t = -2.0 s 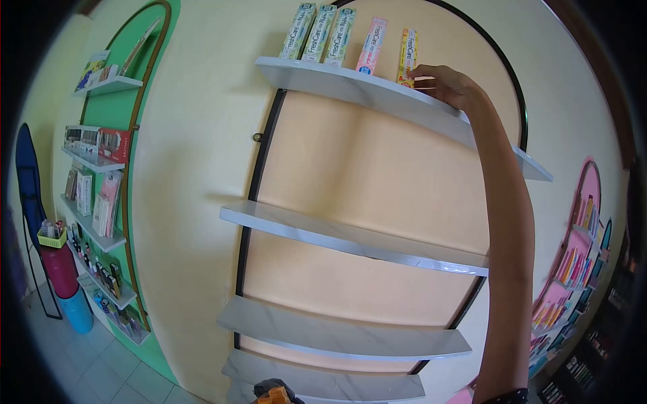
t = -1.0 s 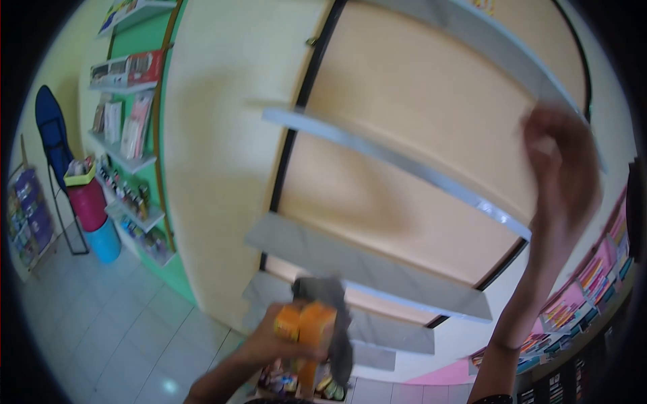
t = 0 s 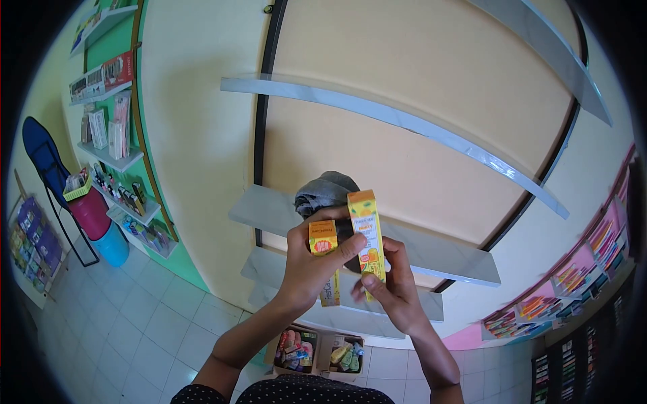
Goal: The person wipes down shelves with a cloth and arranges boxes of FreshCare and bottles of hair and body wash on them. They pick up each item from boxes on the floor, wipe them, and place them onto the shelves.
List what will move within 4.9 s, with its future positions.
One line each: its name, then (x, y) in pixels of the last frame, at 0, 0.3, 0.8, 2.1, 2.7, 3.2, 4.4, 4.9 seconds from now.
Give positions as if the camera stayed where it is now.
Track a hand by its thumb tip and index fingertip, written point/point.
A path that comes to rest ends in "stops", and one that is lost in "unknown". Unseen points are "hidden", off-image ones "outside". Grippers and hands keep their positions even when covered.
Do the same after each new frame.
yellow FreshCare box: (367, 240) (380, 241) (384, 239) (418, 239) hidden outside outside hidden
yellow FreshCare box: (326, 258) (334, 252) (328, 256) (333, 286) (317, 292) (287, 297) (297, 296) (293, 292)
gray cloth: (328, 196) (337, 195) (342, 204) (348, 248) (342, 273) (314, 279) stops
left hand: (364, 243)/(354, 217) (376, 250)/(362, 218) (363, 226)/(361, 216) (357, 275)/(347, 255) (348, 285)/(345, 278) (316, 290)/(315, 284) (325, 289)/(321, 283) (317, 286)/(318, 280)
right hand: (368, 276)/(372, 246) (378, 273)/(376, 246) (403, 252)/(373, 245) (451, 229)/(450, 206) unknown

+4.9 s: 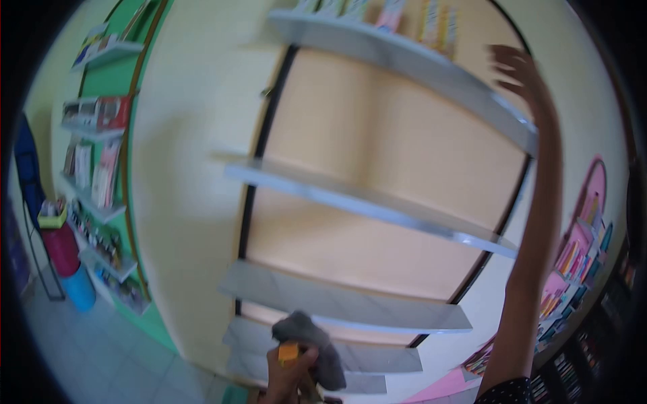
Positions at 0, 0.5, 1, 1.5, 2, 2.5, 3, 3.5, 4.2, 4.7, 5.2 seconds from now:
yellow FreshCare box: (290, 357) (326, 332) (376, 315) (352, 339) (341, 335) (339, 335) (364, 371) (364, 372) (361, 351) (547, 89) (475, 51)
gray cloth: (310, 343) (326, 293) (340, 312) (366, 372) (377, 360) (368, 364) (373, 338) (364, 356) (339, 370) (330, 366) (321, 365)
left hand: (312, 350)/(311, 346) (348, 316)/(346, 307) (350, 331)/(343, 306) (347, 340)/(359, 344) (350, 343)/(349, 334) (331, 333)/(343, 323) (359, 385)/(355, 376) (363, 381)/(359, 360) (349, 363)/(346, 358) (320, 357)/(327, 359) (314, 361)/(320, 363)
right hand: (498, 51)/(497, 49) (334, 358)/(344, 329) (380, 317)/(376, 306) (370, 337)/(370, 320) (381, 348)/(380, 347) (370, 354)/(376, 346) (385, 352)/(389, 344) (374, 351)/(371, 348) (357, 378)/(360, 352) (531, 95)/(532, 94) (471, 59)/(471, 68)

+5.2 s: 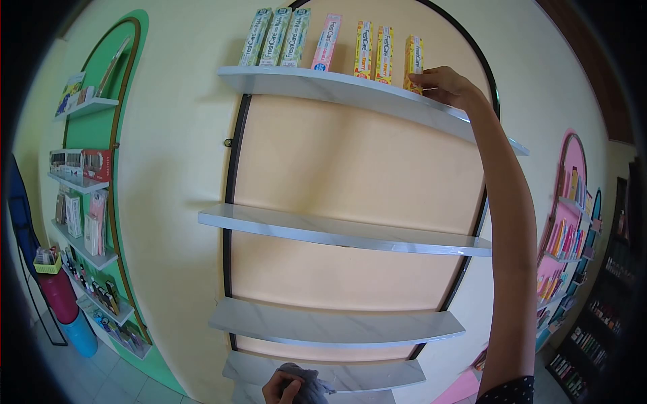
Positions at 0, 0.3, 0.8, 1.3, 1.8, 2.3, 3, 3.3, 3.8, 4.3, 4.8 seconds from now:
gray cloth: (305, 384) (305, 383) (305, 382) (304, 382) (303, 396) outside hidden hidden hidden hidden outside
left hand: (298, 380)/(304, 382) (299, 381)/(304, 382) (299, 381)/(303, 382) (299, 380)/(302, 382) (301, 385)/(300, 385) outside outside outside outside outside outside
right hand: (409, 75)/(414, 82) (402, 75)/(405, 80) (402, 72)/(407, 80) (407, 74)/(408, 80) (505, 138)/(509, 120) outside outside outside outside outside outside

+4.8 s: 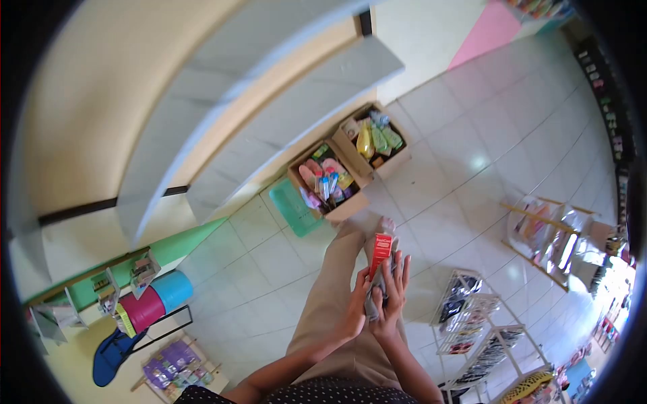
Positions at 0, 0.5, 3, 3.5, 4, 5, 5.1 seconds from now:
gray cloth: (378, 293) (286, 395) hidden hidden (80, 304) (216, 342) (285, 314)
red FreshCare box: (380, 257) (157, 398) hidden hidden hidden hidden hidden
left hand: (365, 278)/(373, 264) outside/(221, 340) unknown
right hand: (375, 283)/(387, 259) outside/(268, 335) unknown

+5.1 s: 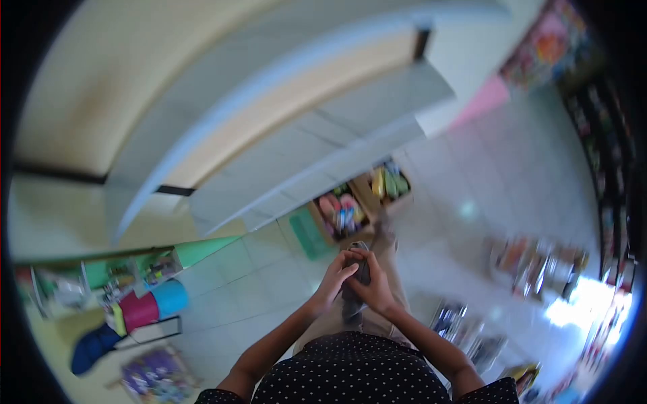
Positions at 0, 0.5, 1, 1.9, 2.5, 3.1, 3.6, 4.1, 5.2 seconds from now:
gray cloth: (355, 283) (352, 346) hidden hidden (390, 279) (443, 266) (401, 312) (330, 248) (360, 231)
small pink box: hidden (344, 207) (334, 210) (347, 198) (370, 213) (421, 248) (372, 313) (297, 244) (345, 245)
small pink box: hidden (347, 205) (347, 205) (351, 201) (376, 232) (426, 276) (388, 337) (330, 275) (367, 266)
left hand: (353, 261)/(358, 254) (340, 233)/(337, 227) (333, 212)/(330, 208) (352, 205)/(346, 202) (372, 218)/(371, 220) (426, 256)/(424, 253) (388, 338)/(389, 313) (328, 270)/(337, 242) (355, 249)/(367, 246)
right hand: (350, 278)/(357, 250) (349, 328)/(354, 322) (348, 330)/(353, 322) (351, 325)/(355, 317) (391, 274)/(392, 271) (436, 277)/(440, 259) (409, 312)/(402, 293) (322, 303)/(342, 242) (365, 276)/(376, 248)

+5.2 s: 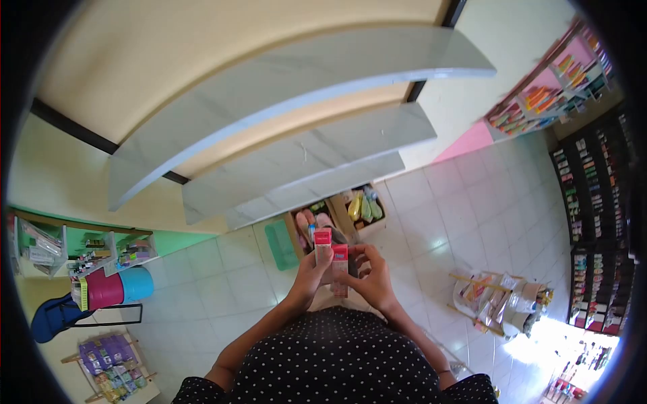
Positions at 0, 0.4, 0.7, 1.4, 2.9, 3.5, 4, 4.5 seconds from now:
gray cloth: (338, 238) (261, 194) (182, 44) (197, 61) (260, 277) (294, 330) (294, 314) (306, 317)
small pink box: (323, 247) (240, 239) (267, 21) (268, 51) (279, 52) hidden hidden hidden
small pink box: (340, 269) (386, 163) (358, 20) (357, 22) (341, 34) hidden hidden hidden
small green box: (319, 206) (319, 206) (319, 206) (319, 206) (319, 206) (319, 206) (320, 204) (320, 228)
left hand: (331, 252)/(341, 252) (264, 246)/(267, 226) (290, 15)/(279, 26) (294, 62)/(269, 53) (290, 364)/(289, 307) (306, 236)/(304, 228) (318, 210)/(315, 205) (318, 228)/(314, 225)
right hand: (337, 277)/(349, 255) (378, 178)/(413, 126) (362, 30)/(375, 1) (362, 44)/(361, 14) (350, 294)/(364, 221) (296, 322)/(295, 324) (301, 311)/(297, 313) (311, 312)/(302, 319)

